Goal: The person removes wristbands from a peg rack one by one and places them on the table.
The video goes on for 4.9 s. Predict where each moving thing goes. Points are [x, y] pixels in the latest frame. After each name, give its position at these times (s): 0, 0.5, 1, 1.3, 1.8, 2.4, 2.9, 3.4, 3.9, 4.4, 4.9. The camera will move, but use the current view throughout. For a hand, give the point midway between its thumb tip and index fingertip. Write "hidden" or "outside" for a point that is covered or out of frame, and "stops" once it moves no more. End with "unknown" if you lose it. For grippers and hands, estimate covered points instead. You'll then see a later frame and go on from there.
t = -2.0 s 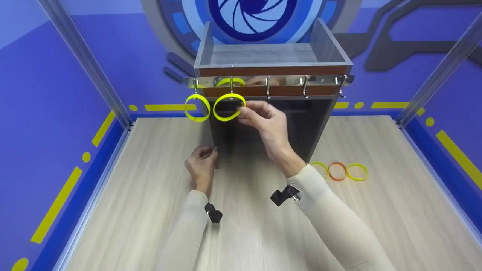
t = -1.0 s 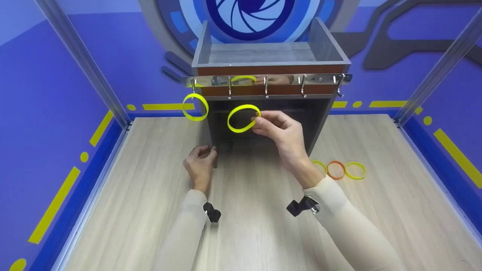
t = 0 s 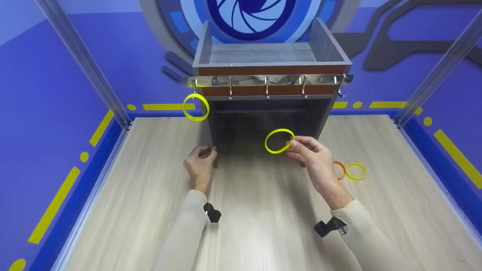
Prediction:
yellow wristband: [279, 141] [295, 152] [311, 162] [320, 166] [328, 173] [326, 183] [325, 187] stops
right hand: [293, 145] [309, 155] [324, 164] [332, 168] [340, 176] [339, 183] [337, 186] [336, 187] [337, 189] [339, 188] [333, 177]

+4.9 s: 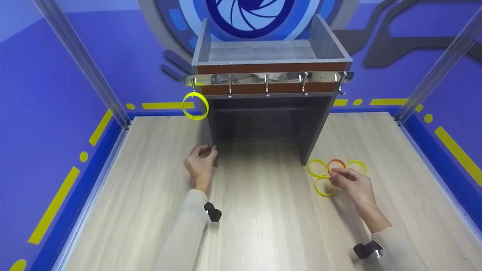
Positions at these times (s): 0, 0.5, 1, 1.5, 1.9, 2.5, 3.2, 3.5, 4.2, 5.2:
right hand: [334, 175] [320, 162] [299, 151] [279, 142] [263, 133] [241, 120] [224, 113] [217, 111] [210, 111] [214, 112]

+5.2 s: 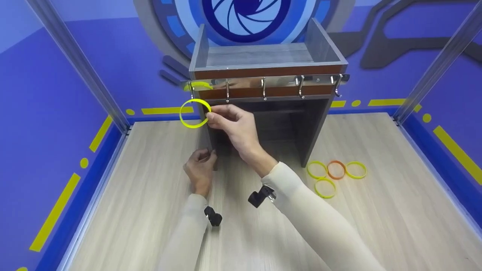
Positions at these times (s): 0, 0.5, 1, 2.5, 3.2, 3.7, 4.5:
yellow wristband: [195, 113] [195, 113] [214, 123] [304, 146] [326, 159] [340, 168] [347, 182]
right hand: [212, 116] [212, 115] [230, 125] [317, 150] [338, 164] [351, 172] [359, 184]

